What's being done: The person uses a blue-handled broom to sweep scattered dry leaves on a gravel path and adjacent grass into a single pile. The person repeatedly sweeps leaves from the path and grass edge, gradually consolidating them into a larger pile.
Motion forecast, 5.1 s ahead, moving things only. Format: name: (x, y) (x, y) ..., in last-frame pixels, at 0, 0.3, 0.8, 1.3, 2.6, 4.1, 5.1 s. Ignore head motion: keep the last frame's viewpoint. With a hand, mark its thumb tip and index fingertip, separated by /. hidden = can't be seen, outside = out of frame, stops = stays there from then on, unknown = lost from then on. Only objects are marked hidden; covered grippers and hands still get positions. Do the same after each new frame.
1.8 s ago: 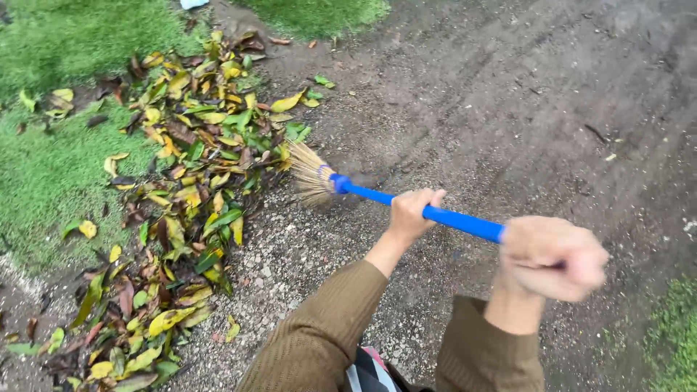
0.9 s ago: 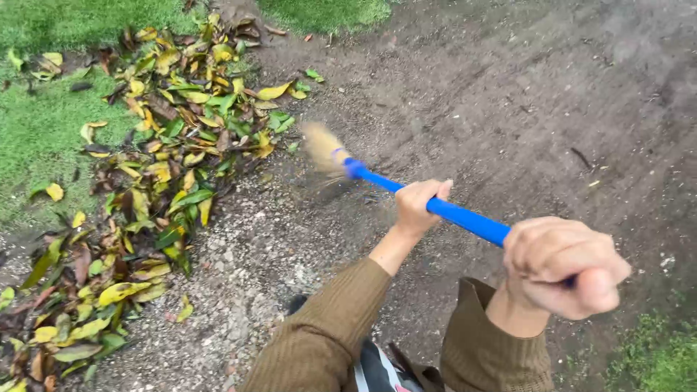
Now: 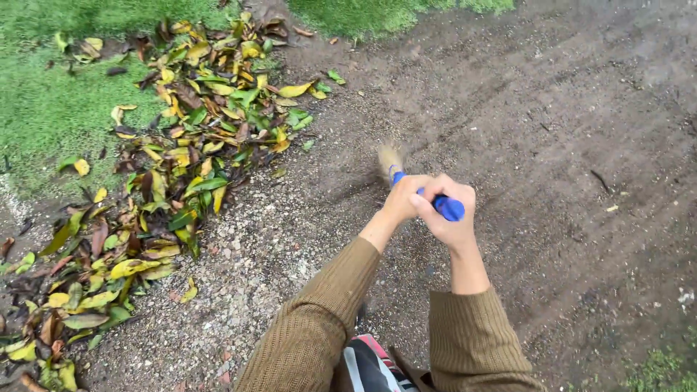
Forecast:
blue-handled straw broom: (403, 181) (388, 179) (392, 180) (388, 182) (372, 143) (265, 90) (284, 47)
pile of yellow, green and brown leaves: (174, 169) (174, 169) (174, 169) (174, 169) (174, 169) (114, 123) (127, 41)
left hand: (431, 198)/(428, 195) (417, 194)/(416, 194) (415, 196)/(418, 199) (405, 195)/(402, 194) (406, 168)/(399, 172) (304, 107)/(301, 121) (319, 68)/(314, 81)
right hand: (413, 195)/(427, 204) (395, 196)/(408, 210) (395, 218)/(397, 218) (381, 229)/(369, 225) (382, 172)/(386, 189) (274, 108)/(289, 127) (309, 36)/(317, 59)

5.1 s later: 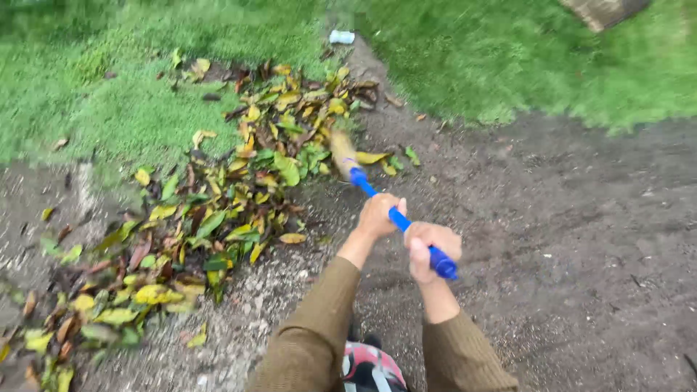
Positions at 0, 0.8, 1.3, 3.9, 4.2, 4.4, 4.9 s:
blue-handled straw broom: (376, 196) (422, 154) (462, 152) (404, 105) (396, 105) (381, 96) (391, 53)
pile of yellow, green and brown leaves: (212, 201) (245, 158) (345, 130) (280, 98) (267, 119) (276, 106) (281, 83)
left hand: (404, 207)/(394, 215) (451, 162)/(440, 183) (490, 153)/(481, 174) (438, 112)/(430, 127) (417, 116)/(410, 127) (406, 112)/(401, 119) (413, 65)/(405, 81)
right hand: (412, 236)/(412, 255) (492, 208)/(486, 223) (624, 187)/(615, 202) (557, 109)/(550, 128) (451, 98)/(454, 118) (473, 83)/(472, 95) (467, 43)/(470, 66)

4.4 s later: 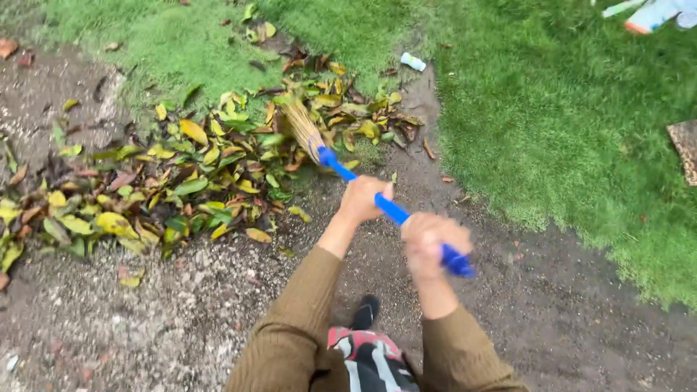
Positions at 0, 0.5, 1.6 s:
blue-handled straw broom: (355, 182) (381, 147) (381, 129)
pile of yellow, green and brown leaves: (191, 169) (193, 154) (203, 106)
left hand: (388, 200)/(381, 204) (414, 160)/(400, 172) (419, 147)/(407, 148)
right hand: (432, 237)/(429, 246) (440, 194)/(438, 217) (443, 135)/(445, 156)

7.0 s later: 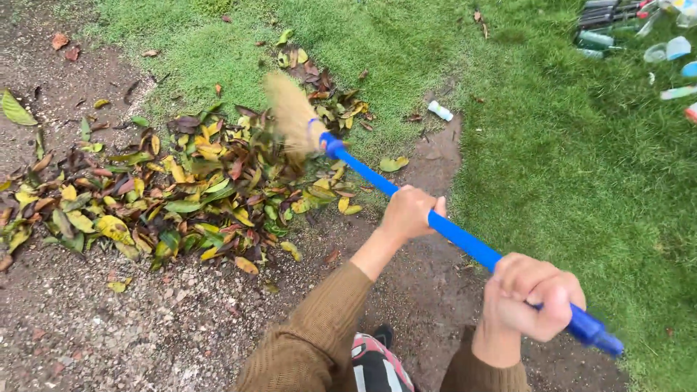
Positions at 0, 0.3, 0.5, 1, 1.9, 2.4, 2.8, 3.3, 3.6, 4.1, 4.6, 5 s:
blue-handled straw broom: (394, 193) (368, 198) (334, 187) (363, 185) (400, 194) (395, 210) (458, 283) (540, 322) (509, 314) (547, 366) (475, 350) (436, 322)
pile of yellow, green and brown leaves: (194, 185) (182, 186) (166, 187) (127, 194) (163, 195) (167, 218) (250, 261) stops
left hand: (439, 208)/(425, 215) (404, 212)/(394, 217) (369, 203)/(364, 207) (419, 197)/(406, 209) (447, 209)/(431, 217) (450, 220)/(430, 232) (494, 295)/(477, 299) (584, 347)/(556, 350) (536, 332)/(517, 333) (576, 381)/(546, 388) (531, 382)/(499, 379) (486, 341)/(459, 347)
right hand: (547, 290)/(530, 301) (440, 237)/(434, 253) (417, 222)/(412, 238) (498, 282)/(498, 304) (494, 253)/(486, 260) (582, 299)/(560, 314) (542, 368)/(516, 365) outside outside outside outside outside

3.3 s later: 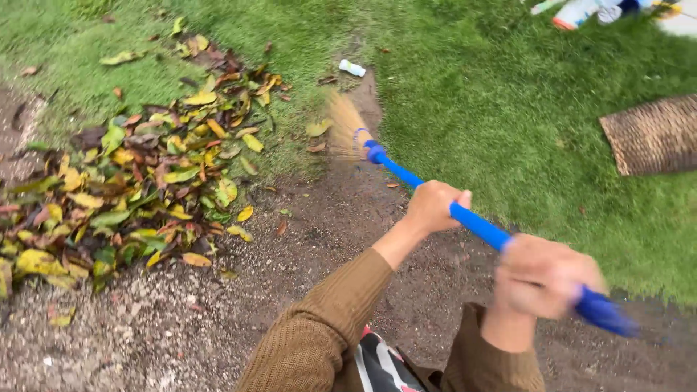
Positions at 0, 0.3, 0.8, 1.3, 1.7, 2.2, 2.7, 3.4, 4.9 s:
blue-handled straw broom: (419, 186) (408, 199) (433, 219) (378, 230) (335, 213) (242, 182) (151, 195) outside outside
pile of yellow, green and brown leaves: (131, 185) (131, 185) (131, 185) (131, 185) (131, 185) outside outside outside outside
left hand: (467, 203)/(449, 214) (441, 213)/(428, 220) (468, 233)/(451, 249) (435, 246)/(415, 257) (384, 219)/(369, 235) (312, 184)/(310, 184) (218, 190)/(214, 191) (123, 183)/(123, 206) (99, 271)/(92, 272)
right hand: (573, 277)/(569, 276) (461, 242)/(465, 247) (465, 293)/(462, 308) (524, 314)/(509, 325) (418, 304)/(422, 294) (280, 149)/(283, 173) (127, 177)/(154, 199) outside outside

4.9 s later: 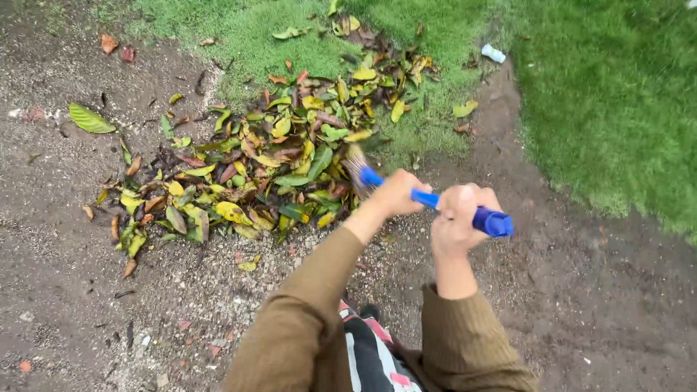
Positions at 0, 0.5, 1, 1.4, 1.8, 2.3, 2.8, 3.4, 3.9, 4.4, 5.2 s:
blue-handled straw broom: (392, 186) (418, 180) (350, 203) (320, 199) (287, 211) (320, 249) (265, 245) (185, 224) (151, 257) (154, 279) (132, 287)
pile of yellow, green and brown leaves: (267, 158) (255, 192) (216, 196) (143, 186) (186, 182) (105, 225) (65, 204) (29, 196) outside outside outside
left hand: (426, 206)/(422, 207) (474, 186)/(452, 208) (397, 221)/(397, 218) (380, 213)/(369, 225) (335, 229)/(334, 228) (384, 263)/(367, 271) (333, 280)/(335, 269) (258, 250)/(266, 243) (247, 275)/(234, 285) (235, 300)/(241, 289) (204, 308)/(210, 300)
right hand: (469, 188)/(463, 210) (577, 249)/(563, 272) (437, 234)/(431, 253) (346, 271)/(346, 288) (327, 253)/(325, 270) (362, 383)/outside (281, 391)/(268, 371) (171, 278)/(174, 299) outside outside (102, 379)/(106, 386)

